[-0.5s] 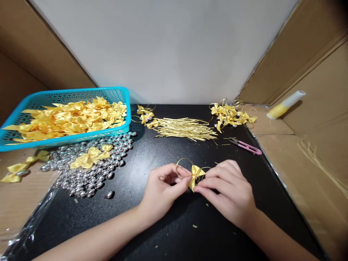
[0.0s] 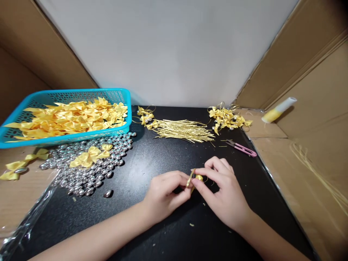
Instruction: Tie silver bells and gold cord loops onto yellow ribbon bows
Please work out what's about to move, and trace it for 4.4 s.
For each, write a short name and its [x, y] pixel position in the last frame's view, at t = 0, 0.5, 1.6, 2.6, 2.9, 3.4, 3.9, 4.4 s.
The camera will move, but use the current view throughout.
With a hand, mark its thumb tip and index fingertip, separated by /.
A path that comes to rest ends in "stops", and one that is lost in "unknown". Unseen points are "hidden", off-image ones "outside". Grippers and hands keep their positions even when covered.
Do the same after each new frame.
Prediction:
yellow ribbon bow with gold loop and bell: [195, 178] [197, 183] [198, 183] [201, 186] [198, 181] [196, 184] [193, 180] [196, 181]
thin yellow thread: [206, 180] [200, 173] [259, 156] [242, 142] [213, 180] [209, 175] [208, 178] [207, 178]
left hand: [191, 186]/[193, 192] [191, 186]/[191, 192] [191, 185]/[192, 191] [195, 187]/[197, 191] [192, 182]/[194, 186] [196, 192]/[194, 189] [197, 180]/[191, 178] [198, 181]/[191, 185]
right hand: [195, 177]/[192, 176] [198, 174]/[199, 177] [335, 123]/outside [309, 67]/[331, 62] [220, 155]/[225, 169] [201, 175]/[220, 184] [202, 178]/[223, 194] [200, 184]/[219, 197]

